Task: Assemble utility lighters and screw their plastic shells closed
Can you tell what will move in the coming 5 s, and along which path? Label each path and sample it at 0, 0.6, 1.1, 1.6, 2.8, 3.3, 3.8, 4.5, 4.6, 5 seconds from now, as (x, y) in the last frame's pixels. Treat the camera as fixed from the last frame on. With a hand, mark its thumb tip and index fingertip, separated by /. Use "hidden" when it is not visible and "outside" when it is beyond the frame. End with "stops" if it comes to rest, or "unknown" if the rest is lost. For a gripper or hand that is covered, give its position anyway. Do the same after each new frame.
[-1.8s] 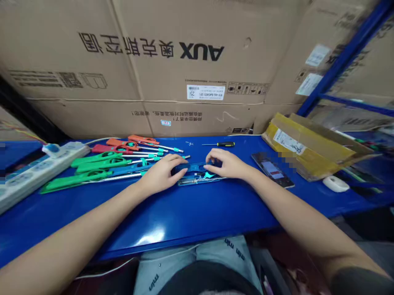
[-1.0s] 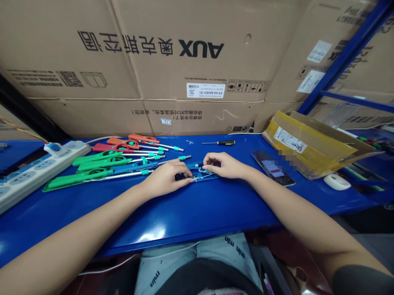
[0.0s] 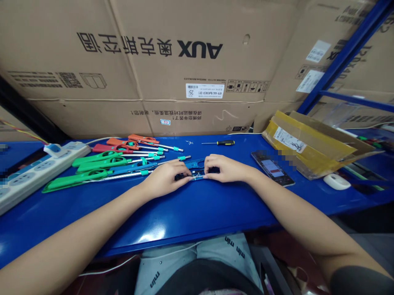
blue lighter shell half: (199, 178) (199, 180) (197, 182) (198, 181) (198, 185) (196, 187) (195, 188) (197, 183) (199, 185) (200, 191)
lighter mechanism with fuel tank, wires and metal tube: (201, 176) (201, 178) (200, 180) (202, 180) (199, 184) (197, 185) (197, 185) (206, 175) (206, 174) (210, 173)
left hand: (192, 178)/(192, 178) (190, 184)/(192, 180) (190, 185)/(191, 181) (190, 185)/(192, 182) (193, 187)/(192, 185) (190, 189)/(189, 186) (190, 186)/(188, 185) (191, 191)/(188, 184) (190, 194)/(189, 186) (185, 175)/(185, 174)
right hand: (204, 178)/(207, 178) (207, 181)/(208, 179) (203, 182)/(206, 177) (204, 167)/(207, 170) (203, 182)/(204, 185) (200, 189)/(202, 187) (200, 190)/(203, 187) (214, 176)/(216, 175) (214, 174)/(216, 175) (217, 160)/(217, 157)

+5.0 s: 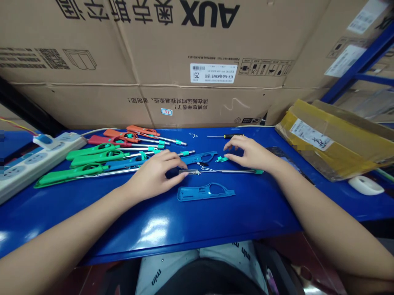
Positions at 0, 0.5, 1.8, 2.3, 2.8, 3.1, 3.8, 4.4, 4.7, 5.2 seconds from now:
lighter mechanism with fuel tank, wires and metal tube: (217, 171) (217, 171) (212, 172) (205, 171) (216, 173) (217, 174) (217, 175) (217, 175) (217, 175) (201, 175)
small teal plastic trigger: (222, 159) (222, 159) (222, 159) (222, 159) (222, 159) (222, 159) (222, 158) (209, 165) (204, 167) (204, 169)
left hand: (188, 173)/(188, 172) (184, 169)/(188, 166) (193, 175)/(196, 174) (192, 175)/(196, 171) (190, 176)/(195, 174) (189, 175)/(192, 173) (193, 201)/(195, 190) (203, 166)/(205, 164) (198, 168)/(200, 168) (198, 166)/(199, 168)
right hand: (225, 156)/(224, 153) (228, 159)/(225, 158) (206, 163)/(206, 163) (209, 169)/(209, 166) (214, 161)/(208, 157) (227, 155)/(231, 157) (223, 157)/(220, 158) (209, 160)/(212, 157) (209, 174)/(203, 160) (205, 173)/(201, 165)

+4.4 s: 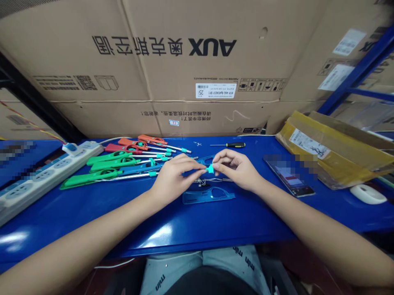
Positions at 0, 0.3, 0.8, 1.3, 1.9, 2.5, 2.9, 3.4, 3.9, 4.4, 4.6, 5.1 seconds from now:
lighter mechanism with fuel tank, wires and metal tube: (219, 180) (219, 180) (204, 181) (216, 180) (211, 181) (212, 182) (215, 182) (216, 194) (216, 193) (214, 192) (213, 192) (210, 190)
small teal plastic trigger: (211, 169) (207, 170) (208, 173) (221, 166) (219, 169) (220, 168) (229, 174) (230, 176) (232, 176) (226, 175) (227, 176) (222, 176)
left hand: (207, 172)/(208, 170) (202, 173)/(204, 173) (202, 171)/(203, 174) (203, 188)/(202, 183) (203, 175)/(200, 178) (195, 182)/(196, 178) (195, 183)/(196, 183) (196, 200)/(199, 197) (200, 198)/(200, 198) (199, 198)/(202, 194) stops
right hand: (212, 167)/(214, 164) (211, 179)/(206, 166) (209, 178)/(204, 171) (222, 170)/(217, 169) (217, 178)/(215, 174) (217, 175)/(215, 173) (226, 186)/(229, 183) (228, 191)/(234, 186) (230, 190)/(232, 186) (226, 186)/(225, 183) (225, 187)/(227, 183) (220, 186)/(220, 184)

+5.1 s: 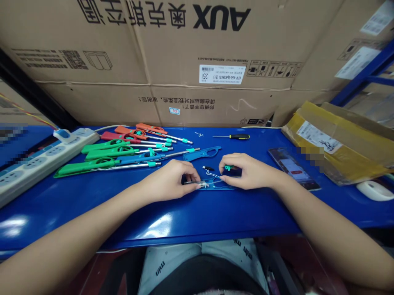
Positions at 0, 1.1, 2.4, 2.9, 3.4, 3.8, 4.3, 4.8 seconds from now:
small teal plastic trigger: (228, 168) (220, 176) stops
right hand: (223, 179)/(223, 176) (215, 187)/(213, 184) (209, 182)/(211, 184) (209, 185)/(210, 187) (213, 182)/(214, 186) stops

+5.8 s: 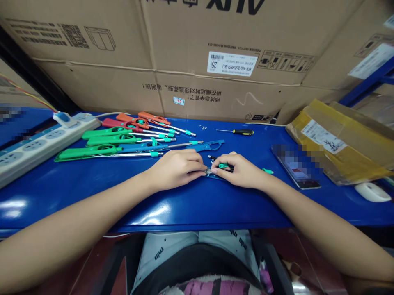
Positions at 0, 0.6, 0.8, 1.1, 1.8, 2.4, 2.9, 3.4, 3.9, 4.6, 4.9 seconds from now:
lighter mechanism with fuel tank, wires and metal tube: (209, 172) (207, 172) (207, 173) (206, 174) (205, 174) (205, 175) (205, 175) (206, 175) (217, 176) (219, 171) (220, 170)
small teal plastic trigger: (223, 166) (222, 166) (222, 167) (220, 169) (220, 167) (220, 167) (221, 165) (222, 163) (229, 153) (237, 160) (240, 162)
left hand: (204, 173)/(207, 171) (200, 172)/(205, 174) (199, 172)/(204, 173) (198, 174)/(204, 175) (197, 173)/(202, 175) (197, 175)/(202, 175) (198, 163)/(201, 164) (203, 177)/(197, 172) (205, 176)/(200, 169) stops
right hand: (211, 170)/(211, 173) (210, 172)/(211, 174) (210, 172)/(210, 174) (209, 174)/(209, 176) (208, 172)/(211, 175) (207, 171)/(210, 174) (207, 173)/(212, 172) (206, 170)/(213, 169) (225, 157)/(224, 158) (235, 159)/(232, 165) (235, 170)/(232, 173)

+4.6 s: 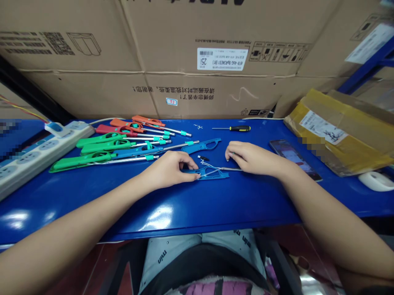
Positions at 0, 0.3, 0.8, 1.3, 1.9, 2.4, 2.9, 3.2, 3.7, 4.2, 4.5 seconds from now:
lighter mechanism with fuel tank, wires and metal tube: (216, 170) (217, 169) (218, 174) (218, 174) (216, 173) (216, 173) (215, 172) (210, 172) (207, 172) stops
small teal plastic trigger: (234, 158) (237, 160) (239, 163) (233, 156) (226, 147) (224, 148) (218, 154) (213, 162) (214, 167) (209, 166) (210, 164)
left hand: (200, 177)/(198, 171) (201, 175)/(199, 170) (200, 176)/(198, 170) (201, 176)/(199, 171) (200, 158)/(202, 157) (201, 159)/(205, 159) (200, 166)/(206, 163) stops
right hand: (232, 157)/(229, 163) (232, 169)/(230, 171) (233, 171)/(232, 177) (233, 171)/(232, 176) (224, 150)/(213, 145) (217, 152)/(217, 150) (215, 159)/(207, 151) (215, 167)/(210, 161) (217, 172)/(214, 167) (211, 171)/(209, 164) (211, 168)/(209, 163)

